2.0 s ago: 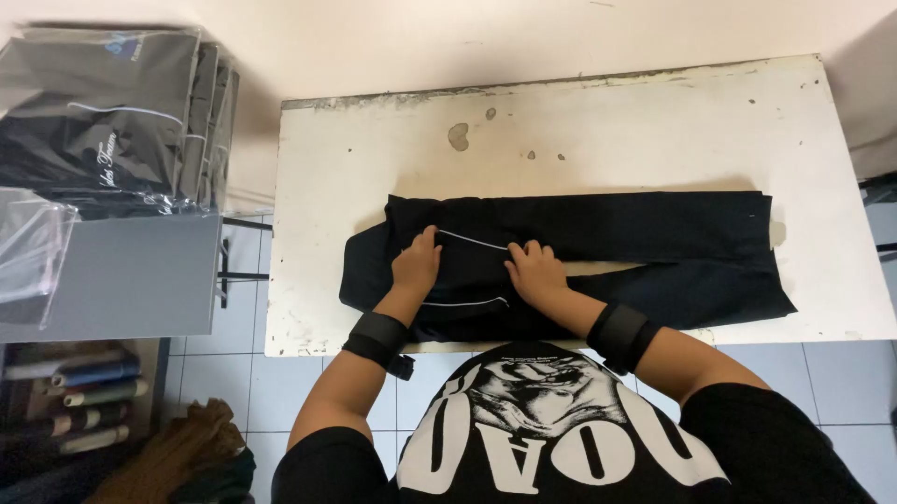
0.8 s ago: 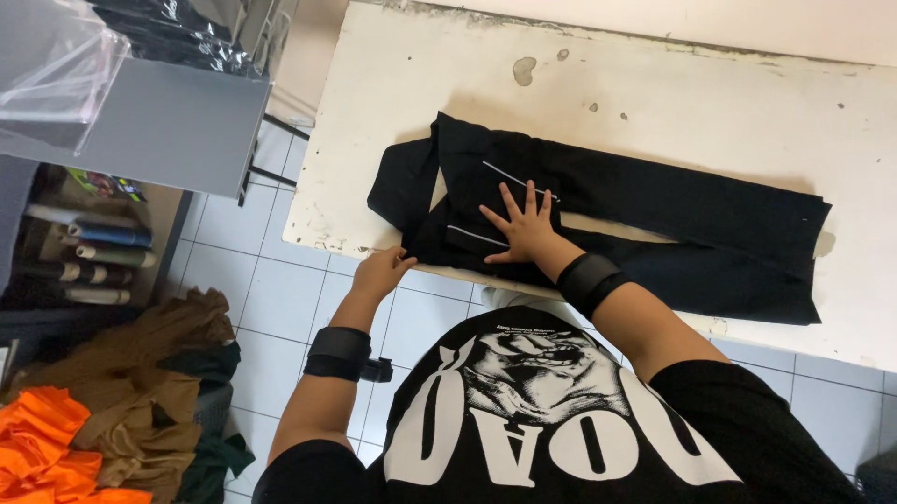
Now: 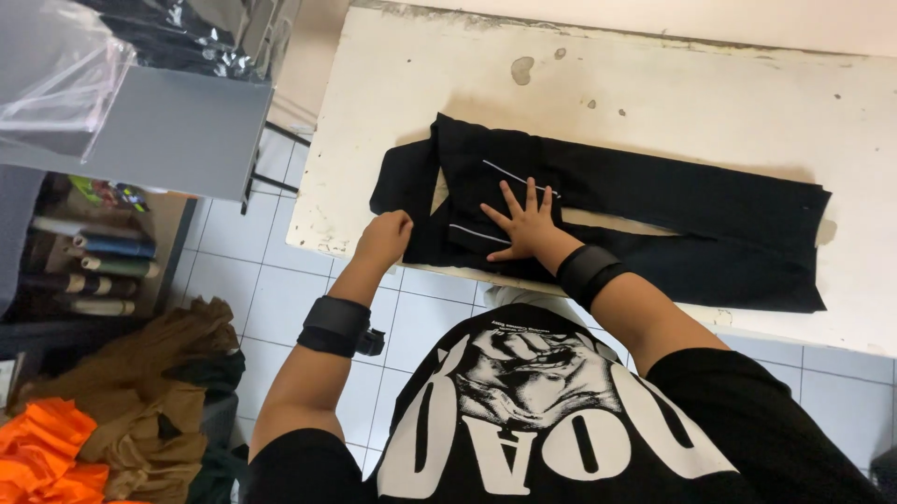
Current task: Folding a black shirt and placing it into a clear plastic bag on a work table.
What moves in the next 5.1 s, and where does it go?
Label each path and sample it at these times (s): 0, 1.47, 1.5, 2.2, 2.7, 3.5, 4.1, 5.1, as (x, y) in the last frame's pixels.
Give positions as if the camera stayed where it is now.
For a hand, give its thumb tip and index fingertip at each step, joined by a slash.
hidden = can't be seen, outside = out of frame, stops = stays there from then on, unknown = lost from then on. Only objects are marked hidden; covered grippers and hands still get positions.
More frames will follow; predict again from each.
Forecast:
black collared shirt with white piping: (596, 203) (726, 218) (735, 216) (791, 214) (745, 211) (590, 226) (568, 244) (568, 244)
beige cardboard folding template: (608, 223) (608, 223) (608, 223) (608, 223) (608, 223) (608, 223) (621, 237) (402, 195)
left hand: (410, 222)/(408, 224) (454, 215)/(440, 190) (454, 214)/(440, 190) (454, 206)/(440, 182) (456, 206)/(440, 183) (445, 202)/(427, 184) (432, 194)/(424, 197) (300, 170)/(292, 174)
right hand: (489, 261)/(484, 207) (789, 257)/(814, 263) (792, 255)/(812, 256) (640, 246)/(639, 250) (647, 244)/(662, 219) (816, 255)/(872, 245) (506, 231)/(520, 179) (471, 269)/(467, 211)

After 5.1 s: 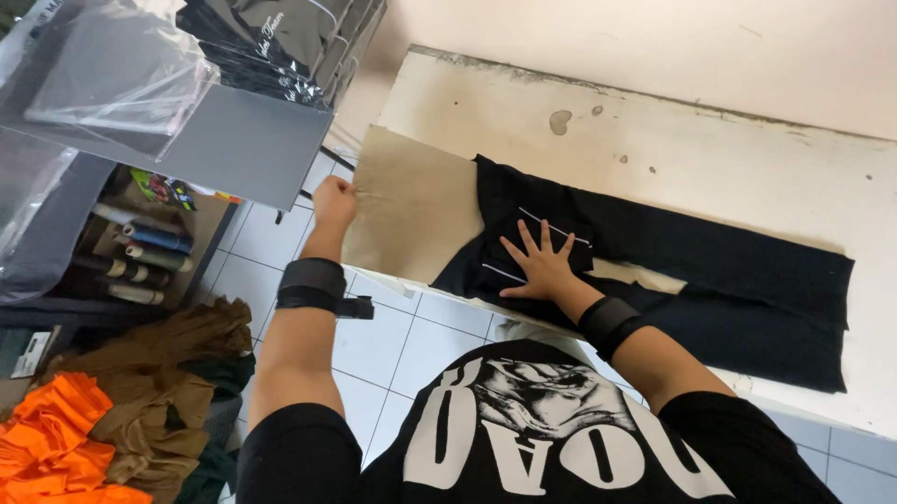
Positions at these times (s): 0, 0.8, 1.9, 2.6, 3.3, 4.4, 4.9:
black collared shirt with white piping: (638, 255) (638, 255) (638, 255) (672, 277) (675, 294) (635, 306) (657, 281)
beige cardboard folding template: (448, 217) (214, 182) (141, 104) (213, 157) stops
left hand: (354, 186)/(346, 189) outside (176, 113)/(154, 85) (526, 284)/(524, 247) (486, 218)/(488, 205) (489, 277)/(484, 268) (486, 269)/(485, 257)
right hand: (501, 296)/(503, 241) (508, 321)/(504, 265) (591, 339)/(592, 279) (781, 341)/(800, 312) (810, 320)/(797, 309) (680, 328)/(675, 311) (555, 291)/(558, 281)

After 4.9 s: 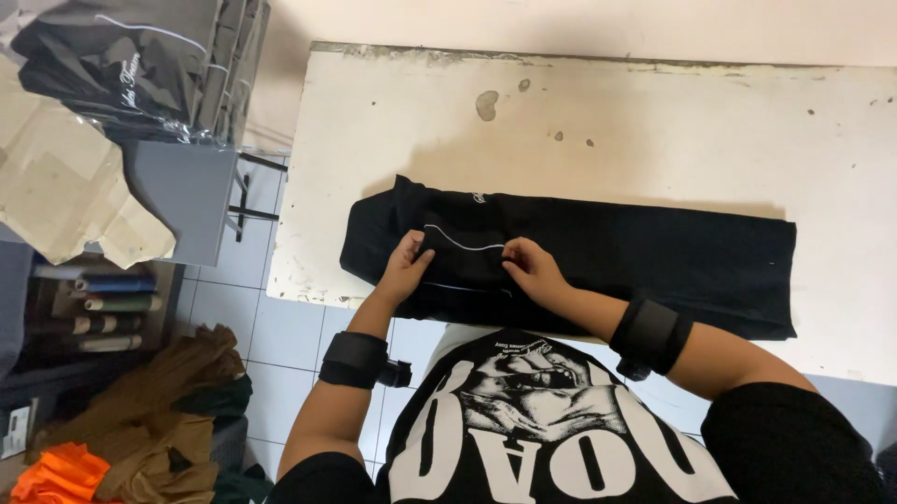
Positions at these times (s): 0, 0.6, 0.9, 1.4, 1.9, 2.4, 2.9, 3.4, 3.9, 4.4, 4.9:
black collared shirt with white piping: (575, 262) (594, 257) (598, 261) (585, 257) (574, 256) (563, 255) (543, 261) (545, 263) (561, 254) (574, 254) (548, 228)
left hand: (434, 253)/(430, 242) (442, 194)/(442, 180) (448, 184)/(431, 188) (421, 163)/(423, 146) (397, 275)/(409, 207) (393, 287)/(383, 277) (403, 304)/(390, 296) (404, 294)/(388, 275) (445, 272)/(448, 235) (445, 287)/(469, 243) (433, 253)/(468, 214)
right hand: (505, 265)/(506, 254) (640, 214)/(646, 193) (738, 222)/(748, 197) (729, 238)/(753, 213) (704, 311)/(728, 270) (668, 285)/(680, 264) (494, 230)/(498, 202) (477, 188)/(476, 178) (598, 237)/(606, 219) (705, 295)/(719, 264) (711, 308)/(745, 311)

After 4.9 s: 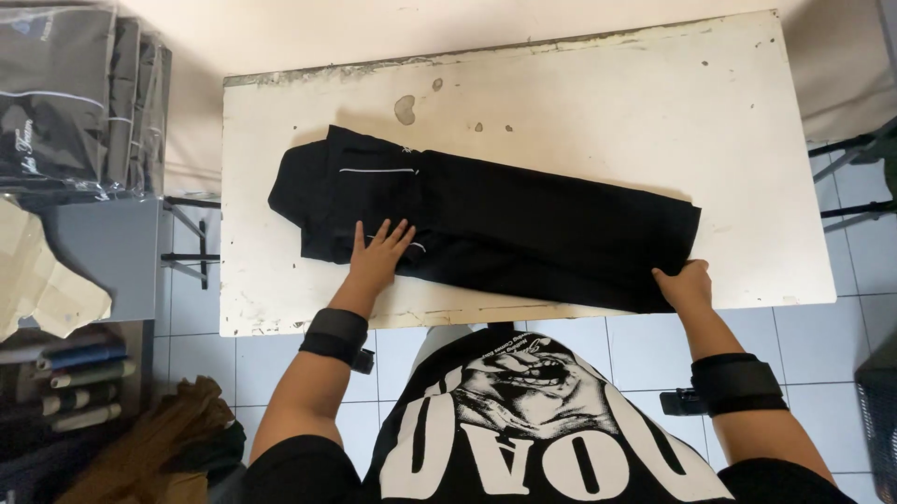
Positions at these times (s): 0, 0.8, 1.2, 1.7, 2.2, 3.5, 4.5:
black collared shirt with white piping: (491, 224) (502, 225) (451, 224) (390, 237) (403, 244) (392, 248) (405, 252)
left hand: (386, 268)/(412, 224) (425, 289)/(441, 246) (497, 324)/(476, 259) (438, 293)/(428, 291) (430, 292)/(425, 283) (482, 347)/(470, 358) (484, 370)/(459, 334)
right hand: (653, 270)/(683, 267) (676, 250)/(676, 245) (547, 231)/(575, 183) (504, 205)/(499, 182) (505, 227)/(511, 220) (504, 245)/(496, 239) (556, 289)/(509, 258)

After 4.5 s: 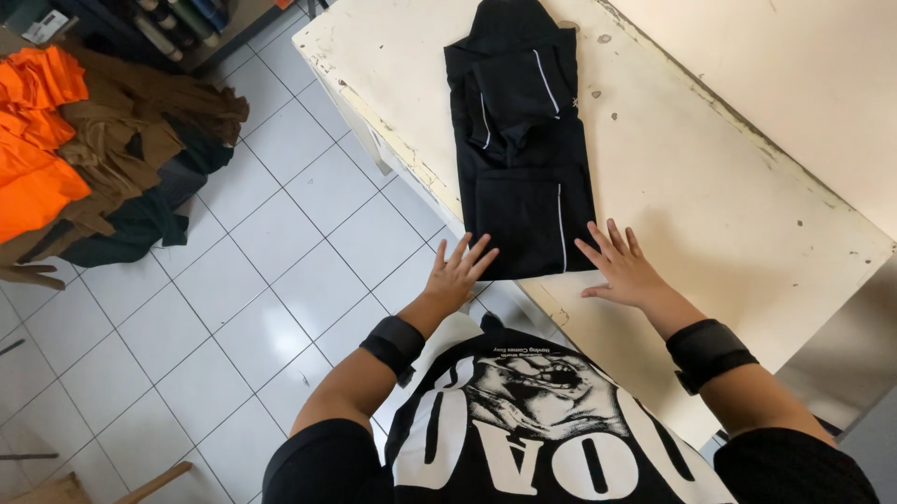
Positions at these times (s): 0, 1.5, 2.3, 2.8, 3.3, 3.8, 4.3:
black collared shirt with white piping: (521, 151) (580, 191) (564, 192) (536, 202) (537, 208) (544, 220) (534, 202)
left hand: (472, 290)/(488, 247) (536, 136)/(542, 131) (506, 219)/(496, 228) (478, 241)/(463, 245) (478, 258)/(457, 252) (491, 280)/(486, 275) (483, 229)/(481, 237)
right hand: (583, 296)/(579, 240) (650, 174)/(663, 162) (627, 237)/(641, 230) (588, 236)/(605, 210) (524, 241)/(558, 184) (479, 217)/(477, 190) (508, 278)/(496, 217)

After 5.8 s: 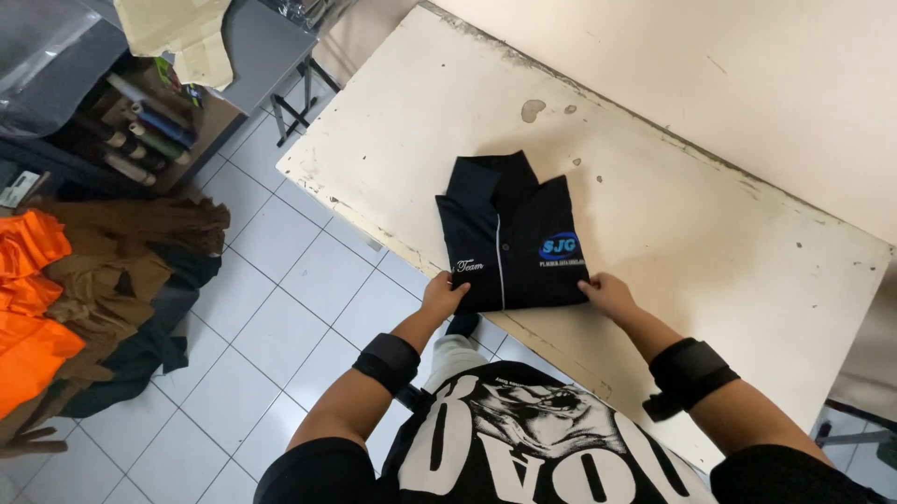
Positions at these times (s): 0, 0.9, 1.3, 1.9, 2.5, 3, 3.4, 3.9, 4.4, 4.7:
black collared shirt with white piping: (512, 241) (523, 257) (522, 242) (528, 249) (534, 251) (537, 258) (531, 259) (528, 252) (533, 241) (531, 242)
left hand: (469, 284)/(457, 282) (459, 258)/(446, 251) (427, 229)/(424, 225) (526, 150)/(503, 146) (512, 158)/(500, 165) (519, 152)/(513, 165) (501, 159)/(504, 163) (491, 164)/(498, 170) (498, 157)/(524, 158) (507, 160)/(507, 161)
right hand: (579, 281)/(590, 282) (496, 285)/(484, 246) (514, 269)/(502, 239) (557, 157)/(569, 175) (584, 179)/(587, 185) (594, 186)/(597, 190) (600, 188)/(589, 199) (593, 212)/(573, 215) (586, 203)/(620, 190) (588, 185)/(590, 154)

